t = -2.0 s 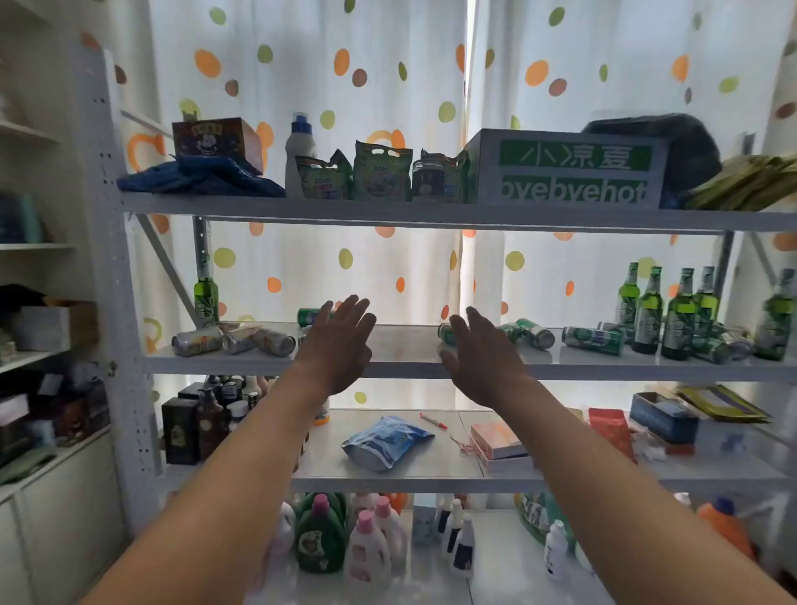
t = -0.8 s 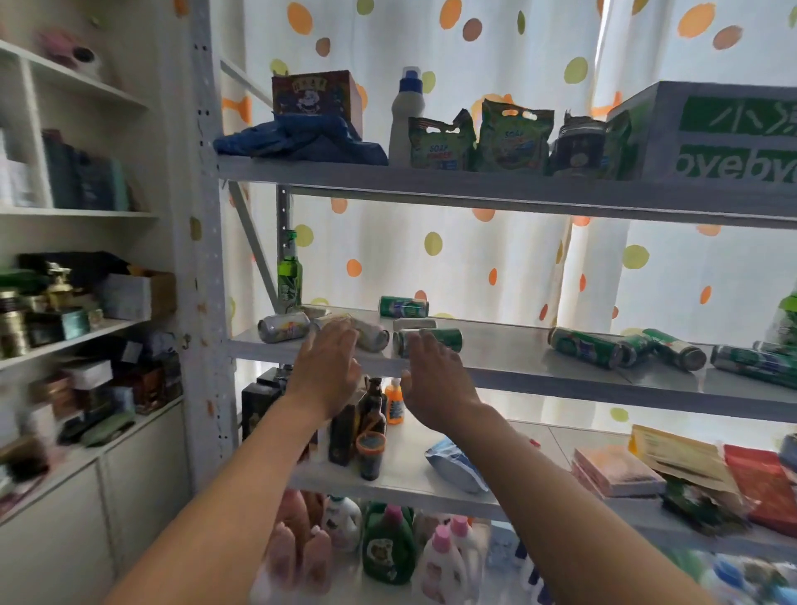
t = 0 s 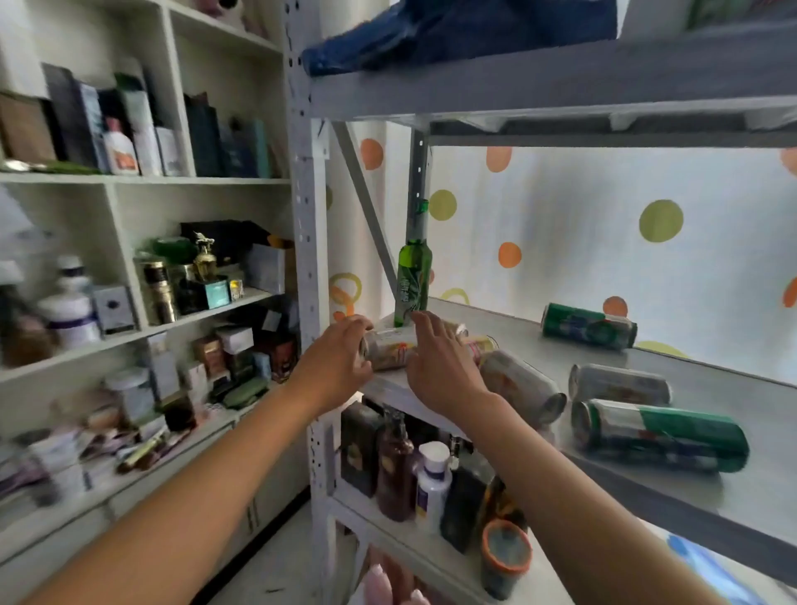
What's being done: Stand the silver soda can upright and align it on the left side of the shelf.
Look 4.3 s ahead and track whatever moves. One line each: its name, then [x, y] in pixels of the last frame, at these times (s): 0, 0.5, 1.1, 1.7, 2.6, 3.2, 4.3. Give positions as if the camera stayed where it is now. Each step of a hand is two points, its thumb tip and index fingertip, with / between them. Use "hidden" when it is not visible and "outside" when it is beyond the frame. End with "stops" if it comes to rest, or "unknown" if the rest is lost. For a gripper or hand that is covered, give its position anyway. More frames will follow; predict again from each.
silver can: [391, 348] [388, 347] [379, 325] [352, 297] [348, 322] [342, 314] [342, 314]
silver can: [456, 332] [456, 332] [456, 332] [456, 332] [456, 332] [456, 332] [437, 335]
left hand: [372, 358]/[371, 316] [388, 380]/[369, 323] [390, 325]/[378, 304] [368, 284]/[368, 262] [316, 322]/[338, 292] [368, 342]/[394, 311] [413, 339]/[429, 315]
right hand: [415, 352]/[412, 314] [418, 338]/[412, 300] [395, 359]/[401, 304] [345, 330]/[367, 299] [343, 348]/[360, 324] [409, 329]/[424, 296] [485, 307]/[472, 284]

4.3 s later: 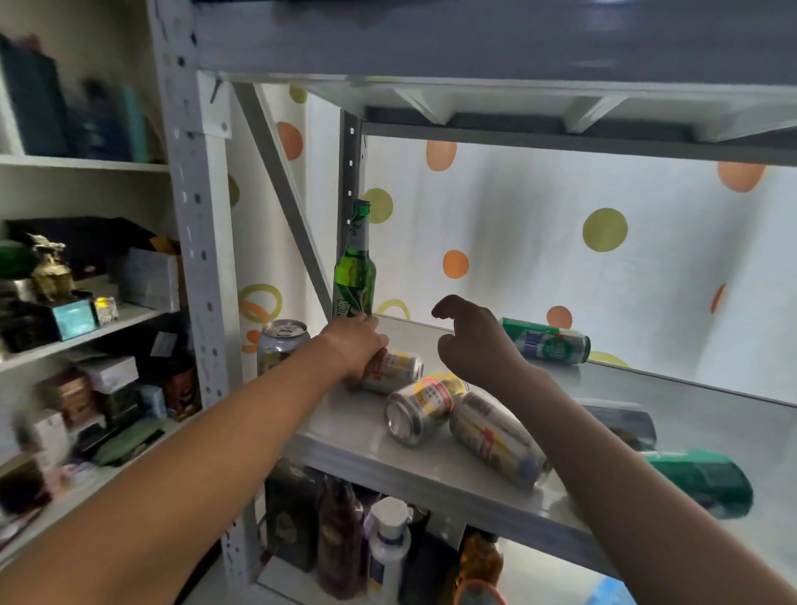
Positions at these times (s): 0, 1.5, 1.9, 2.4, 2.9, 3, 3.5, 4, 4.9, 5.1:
silver can: [390, 371] [347, 347] [320, 380] [318, 386] [321, 374] stops
silver can: [425, 407] [425, 407] [425, 407] [425, 407] [425, 407] [425, 407] [426, 402] [422, 395] [407, 361] [398, 372]
left hand: [359, 378]/[377, 345] [300, 300]/[335, 254] [289, 325]/[320, 302] [289, 347]/[316, 329] [364, 341]/[400, 315] [391, 352]/[417, 335] [438, 423]/[416, 384] [441, 417]/[401, 404] [424, 412]/[390, 363] [380, 416]/[368, 358]
right hand: [454, 339]/[434, 308] [334, 363]/[371, 323] [312, 397]/[339, 337] [315, 405]/[335, 330] [418, 380]/[433, 307] [440, 380]/[452, 314] [503, 395]/[482, 336] [490, 379]/[470, 337] [404, 330]/[425, 333] [391, 345]/[411, 339]

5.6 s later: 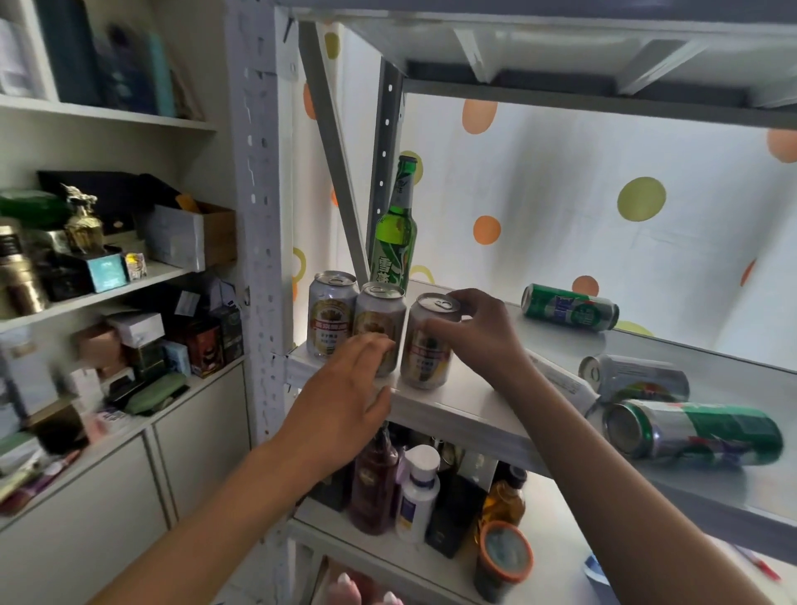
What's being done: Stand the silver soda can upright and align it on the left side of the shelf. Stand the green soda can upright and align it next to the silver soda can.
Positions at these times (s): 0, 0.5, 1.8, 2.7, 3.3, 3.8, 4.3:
silver can: [563, 384] [563, 384] [573, 405] [544, 369] [495, 352] [483, 354] [489, 355]
left hand: [394, 381]/[395, 327] [426, 412]/[429, 360] [562, 417]/[595, 368] [558, 374]/[561, 335] [478, 308]/[479, 252] [463, 337]/[476, 286] [527, 373]/[550, 323]
right hand: [418, 322]/[433, 309] [445, 326]/[477, 295] [662, 421]/[667, 392] [554, 340]/[572, 303] [491, 313]/[518, 291] [481, 317]/[503, 305] [563, 330]/[574, 311]

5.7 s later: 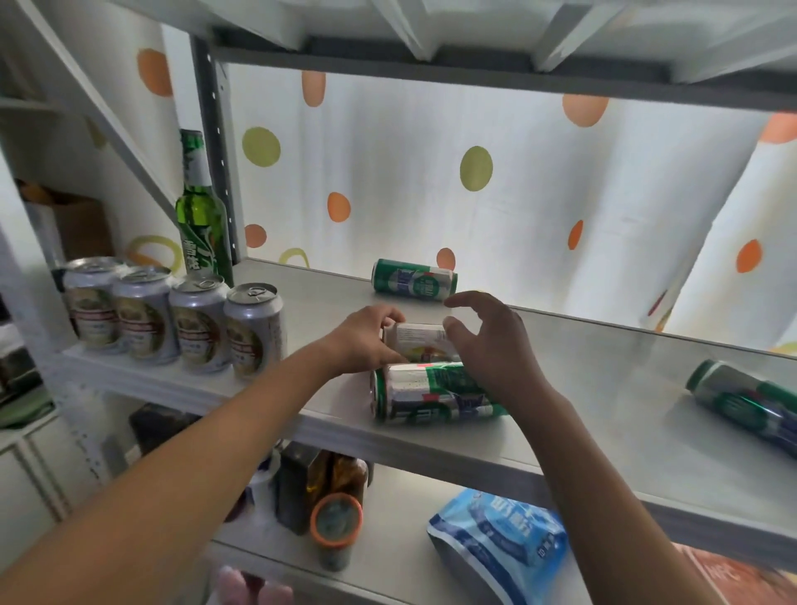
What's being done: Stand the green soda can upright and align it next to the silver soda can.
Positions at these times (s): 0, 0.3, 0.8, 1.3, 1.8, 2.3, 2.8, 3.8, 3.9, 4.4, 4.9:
silver can: [421, 342] [417, 333] [375, 286] [309, 282] [312, 334] [302, 345] [309, 352] stops
tall green can: [442, 393] [442, 393] [442, 393] [442, 393] [442, 393] [442, 393] [442, 393] [441, 391] [441, 390] [437, 363] [424, 336]
left hand: [409, 365]/[406, 325] [401, 356]/[400, 305] [387, 285]/[376, 231] [339, 263]/[326, 223] [275, 276]/[290, 271] [248, 311]/[278, 296] [272, 345]/[305, 318] [425, 428]/[395, 358] [425, 428]/[397, 361] [465, 343]/[430, 294] [458, 310]/[446, 252]
right hand: [450, 316]/[444, 299] [455, 309]/[449, 292] [382, 298]/[389, 264] [308, 309]/[332, 243] [305, 367]/[326, 306] [289, 376]/[320, 318] [315, 371]/[350, 303] [504, 425]/[482, 355] [505, 426]/[483, 355] [463, 420]/[492, 338] [416, 392]/[431, 328]

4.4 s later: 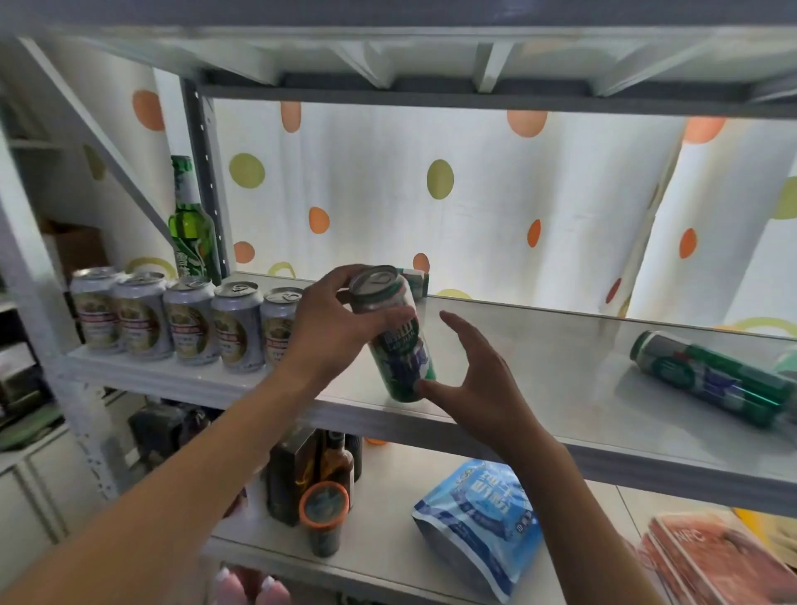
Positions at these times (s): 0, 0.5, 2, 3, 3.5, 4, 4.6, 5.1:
tall green can: [392, 333] [378, 310] [343, 327] stops
tall green can: [415, 283] [415, 283] [415, 283] [392, 285] [412, 278] [430, 286] [400, 322] [397, 325]
left hand: [409, 311]/[382, 275] [397, 280]/[387, 235] [377, 252]/[391, 230] [381, 228]/[381, 238] [386, 229]/[381, 245] [356, 246]/[376, 242] [343, 278]/[364, 256] [348, 283]/[370, 248]
right hand: [417, 382]/[440, 312] [374, 357]/[384, 303] [407, 302]/[409, 271] [410, 301]/[420, 273] [417, 266]/[437, 254] [422, 242]/[440, 229] [384, 284]/[394, 265] [372, 287]/[407, 241]

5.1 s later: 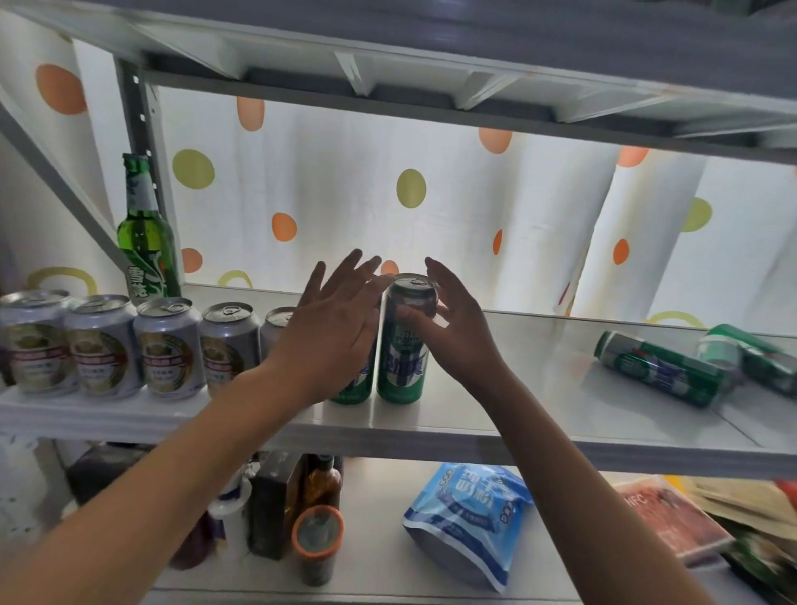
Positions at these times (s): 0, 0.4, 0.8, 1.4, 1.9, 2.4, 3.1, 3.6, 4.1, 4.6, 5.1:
tall green can: [660, 368] [660, 368] [660, 368] [660, 368] [660, 368] [661, 370] [689, 374] [783, 360] [783, 336] [730, 349] [702, 353]
left hand: [372, 304]/[392, 267] [486, 360]/[517, 314] [704, 435]/[745, 393] outside [690, 373]/[694, 348] [629, 326]/[613, 342] [663, 338]/[643, 352] [751, 312]/[694, 306] outside/[753, 265] [709, 324]/[681, 322] [667, 360]/[646, 345]
right hand: [396, 307]/[423, 258] [537, 340]/[558, 293] outside outside [775, 405]/[774, 371] [718, 332]/[714, 303] [722, 332]/[706, 308] [766, 380]/[723, 336] [751, 354]/[723, 316] [703, 362]/[692, 334] [684, 372]/[673, 323]

